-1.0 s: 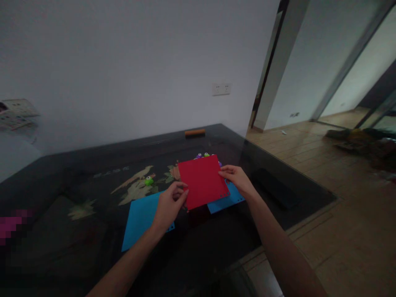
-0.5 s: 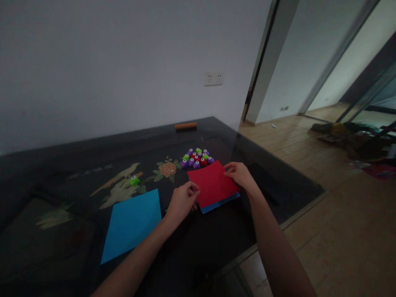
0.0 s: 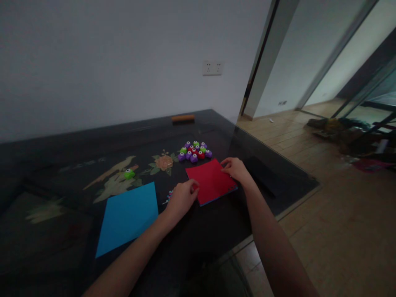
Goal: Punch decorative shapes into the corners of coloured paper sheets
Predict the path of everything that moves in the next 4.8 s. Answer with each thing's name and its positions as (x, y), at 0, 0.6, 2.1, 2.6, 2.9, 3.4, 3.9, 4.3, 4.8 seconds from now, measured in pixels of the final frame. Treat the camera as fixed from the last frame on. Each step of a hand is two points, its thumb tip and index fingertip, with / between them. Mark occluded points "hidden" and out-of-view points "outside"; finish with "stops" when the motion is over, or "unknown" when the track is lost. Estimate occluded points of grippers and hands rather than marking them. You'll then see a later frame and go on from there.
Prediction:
blue paper sheet: (128, 217) (128, 217) (128, 217) (128, 217) (128, 217) (128, 217) (128, 217) (126, 216) (114, 201)
left hand: (197, 190)/(200, 189) (197, 191)/(201, 188) (129, 191)/(135, 182) (104, 197)/(111, 191) (112, 192)/(118, 187) (121, 199)/(118, 189) (119, 212)/(117, 194) (117, 211)/(116, 195) (103, 188)/(106, 180)
right hand: (223, 172)/(221, 166) (224, 170)/(223, 167) (222, 164)/(220, 163) (218, 163)/(218, 161) (215, 163)/(215, 161) (192, 162)/(191, 161) (148, 201)/(145, 183) (147, 201)/(146, 185) (137, 186)/(137, 176)

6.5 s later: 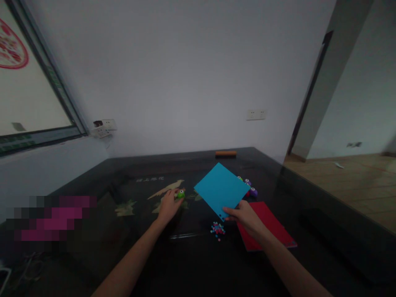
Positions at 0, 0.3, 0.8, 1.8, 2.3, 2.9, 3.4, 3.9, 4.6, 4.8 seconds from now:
blue paper sheet: (221, 190) (223, 187) (219, 189) (222, 188) (220, 188) (216, 190) (214, 191) stops
green craft punch: (181, 194) (181, 195) (183, 192) (203, 212) (207, 217) (208, 219) stops
left hand: (182, 199)/(180, 192) (183, 196)/(183, 193) (188, 194)/(186, 190) (205, 212)/(205, 210) (209, 218)/(209, 215) (212, 220)/(208, 219) (212, 219)/(211, 221) (212, 220)/(212, 219) stops
right hand: (221, 208)/(222, 200) (222, 207)/(223, 198) (221, 212)/(221, 202) (219, 207)/(221, 206) (218, 209)/(222, 213) (216, 213)/(222, 217) (214, 214)/(218, 219) stops

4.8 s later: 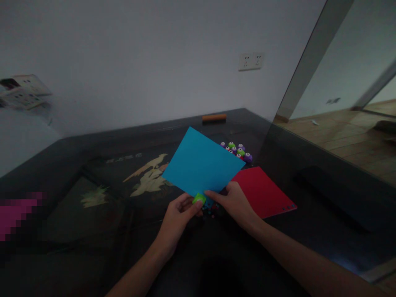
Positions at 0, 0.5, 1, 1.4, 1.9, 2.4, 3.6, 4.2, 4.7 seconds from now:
left hand: (203, 201)/(203, 196) (204, 200)/(203, 195) (203, 200)/(204, 198) (204, 199)/(204, 202) (204, 200)/(204, 206) (203, 200)/(205, 198) (202, 201)/(205, 193) (203, 201)/(205, 196) (203, 202)/(205, 197)

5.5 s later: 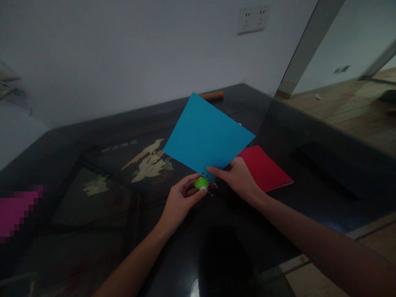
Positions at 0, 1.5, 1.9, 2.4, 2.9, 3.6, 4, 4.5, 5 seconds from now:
blue paper sheet: (206, 137) (211, 130) (217, 127) (222, 122) (264, 106) (266, 110) (265, 110) (239, 133) (231, 136)
green craft punch: (201, 184) (202, 186) (198, 182) (189, 179) (198, 163) (219, 142) (222, 142) hidden hidden
left hand: (207, 189)/(203, 176) (205, 192)/(207, 175) (200, 187)/(201, 173) (196, 181)/(194, 170) (201, 164)/(201, 158) (221, 146)/(220, 141) (223, 145)/(222, 139) (214, 140)/(214, 142) (209, 148)/(208, 146)
right hand: (207, 168)/(212, 170) (211, 163)/(216, 165) (216, 157)/(219, 160) (226, 145)/(226, 143) (273, 126)/(268, 125) (283, 124)/(276, 121) (282, 124)/(274, 123) (260, 139)/(255, 138) (266, 134)/(263, 137)

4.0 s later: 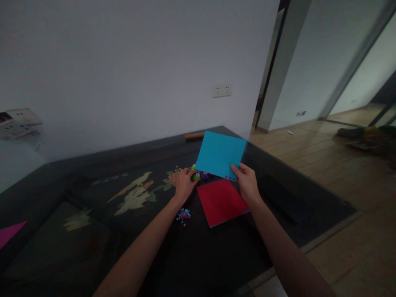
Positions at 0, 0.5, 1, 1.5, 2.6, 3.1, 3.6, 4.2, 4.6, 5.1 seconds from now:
blue paper sheet: (220, 155) (204, 170) (198, 173) (210, 182) (220, 199) (221, 201) (220, 201) (219, 199) (219, 197) (216, 188)
left hand: (198, 178)/(198, 173) (186, 176)/(189, 177) (183, 182)/(183, 180) (194, 191)/(192, 184) (206, 209)/(211, 208) (207, 211)/(210, 208) (220, 231)/(223, 215) (220, 231)/(224, 215) (216, 217)/(218, 204) (204, 198)/(202, 190)
right hand: (230, 165)/(229, 163) (217, 175)/(217, 174) (223, 171)/(223, 173) (225, 174)/(228, 170) (232, 186)/(231, 182) (234, 182)/(233, 181) (224, 177)/(225, 177) (220, 178)/(224, 179) (229, 188)/(227, 180) (231, 184)/(233, 176)

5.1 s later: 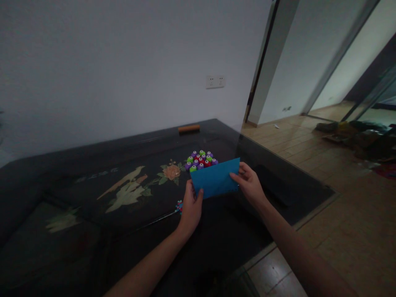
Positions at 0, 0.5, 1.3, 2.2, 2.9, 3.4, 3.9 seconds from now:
blue paper sheet: (216, 178) (218, 181) (219, 180) (220, 189) (217, 192) stops
left hand: (203, 189)/(200, 181) (203, 189)/(202, 184) (208, 192)/(204, 185) (216, 215)/(214, 196) (218, 218)/(216, 197) (216, 215)/(214, 196) (215, 214)/(215, 195)
right hand: (230, 174)/(231, 166) (230, 178)/(233, 171) (227, 182)/(230, 174) (227, 185)/(225, 173) (233, 183)/(228, 172) stops

